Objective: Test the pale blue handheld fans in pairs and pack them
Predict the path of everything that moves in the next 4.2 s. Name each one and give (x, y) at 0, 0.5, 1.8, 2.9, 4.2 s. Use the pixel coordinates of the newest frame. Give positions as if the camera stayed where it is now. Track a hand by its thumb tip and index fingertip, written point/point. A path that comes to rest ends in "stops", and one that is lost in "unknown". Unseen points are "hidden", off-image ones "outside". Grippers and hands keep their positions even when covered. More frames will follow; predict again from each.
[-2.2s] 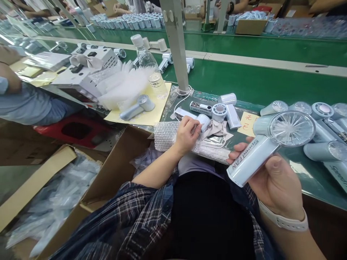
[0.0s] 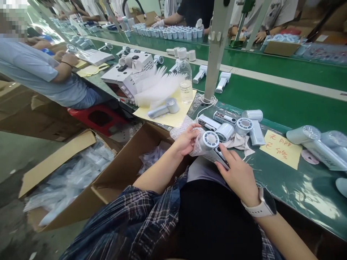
bubble wrap bag: (187, 134) (202, 113) hidden hidden hidden
pale blue handheld fan: (218, 127) (218, 127) (211, 125) (220, 124) (213, 115)
pale blue handheld fan: (255, 125) (255, 125) hidden (241, 108) (220, 98)
white charging cable: (205, 108) (205, 108) (205, 108) (247, 157) (219, 156)
left hand: (203, 130)/(200, 126) (203, 144)/(217, 135) (222, 134)/(216, 126) (213, 123)/(225, 132) (198, 103)/(220, 119)
right hand: (218, 159)/(218, 144) (218, 148)/(210, 139) unknown

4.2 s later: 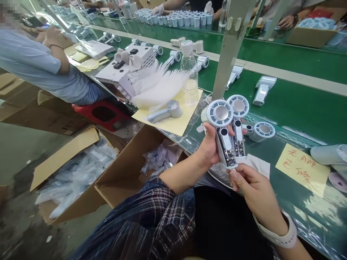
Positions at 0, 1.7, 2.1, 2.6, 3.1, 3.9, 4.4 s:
pale blue handheld fan: (222, 130) hidden (284, 118) (294, 123) (280, 122) (318, 127) (315, 136)
pale blue handheld fan: (237, 121) (318, 158) outside outside outside outside outside
white charging cable: (228, 182) (273, 182) stops
right hand: (231, 169)/(231, 182) (302, 168)/(295, 147) (326, 147)/(314, 136) (324, 150)/(310, 146) (312, 148)/(298, 137) outside/(334, 154) outside/(342, 152)

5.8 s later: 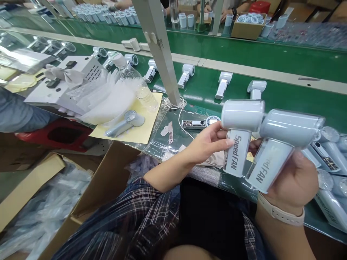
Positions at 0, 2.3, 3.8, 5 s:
pale blue handheld fan: (240, 131) (197, 128) hidden hidden
pale blue handheld fan: (281, 144) outside hidden hidden
pale blue fan with open handle: (202, 123) (202, 123) (162, 123) (166, 121)
pale blue handheld fan: (223, 84) (223, 84) hidden (200, 124)
pale blue handheld fan: (256, 90) (256, 90) hidden (217, 117)
white charging cable: (182, 124) (182, 124) (182, 124) (203, 179)
left hand: (237, 142)/(231, 132) (217, 154)/(226, 98) (186, 125)/(186, 119) (172, 125)/(208, 133)
right hand: (293, 144)/(272, 133) outside unknown

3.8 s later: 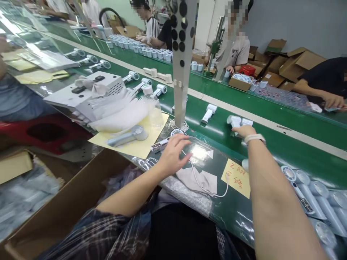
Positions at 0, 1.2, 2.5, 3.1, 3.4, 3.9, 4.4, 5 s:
pale blue handheld fan: hidden (201, 149) (196, 158) (199, 148) (208, 151) (217, 158) (214, 159) (215, 160)
pale blue handheld fan: hidden (217, 146) (211, 148) (240, 173) (242, 172) (242, 174) (238, 176) (239, 178)
white charging cable: (219, 195) (200, 201) (200, 200) (188, 156) stops
left hand: (189, 148)/(189, 142) (185, 149)/(209, 159) (175, 159)/(201, 166) (203, 162)/(214, 156) (213, 175)/(214, 157) (221, 183)/(217, 166) (218, 183)/(214, 168) (219, 179)/(215, 165)

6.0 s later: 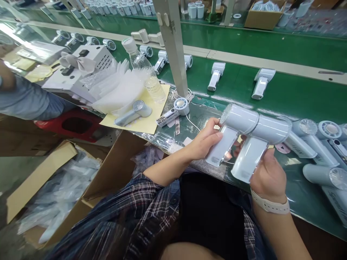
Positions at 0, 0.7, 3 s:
pale blue handheld fan: (230, 131) (233, 136) (164, 131)
pale blue handheld fan: (260, 142) (270, 149) hidden
left hand: (226, 134)/(221, 130) (241, 148)/(237, 143) (209, 139)/(215, 131)
right hand: (272, 145)/(247, 137) (279, 149)/(254, 155) unknown

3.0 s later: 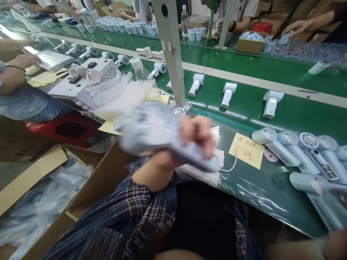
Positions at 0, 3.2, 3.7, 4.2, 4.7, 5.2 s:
pale blue handheld fan: (163, 136) outside hidden hidden hidden hidden
pale blue handheld fan: (228, 94) (228, 94) (228, 94) (208, 104) (192, 130) (151, 126)
pale blue handheld fan: (272, 103) (272, 103) (295, 81) (224, 109) (228, 119) (222, 112)
white charging cable: (230, 169) (230, 169) (230, 169) (230, 169) (222, 174) (199, 172)
left hand: (201, 143)/(208, 137) (242, 143)/(241, 130) (246, 161)/(247, 145) (217, 112)/(226, 112) (197, 120)/(221, 130) (178, 121)/(208, 130)

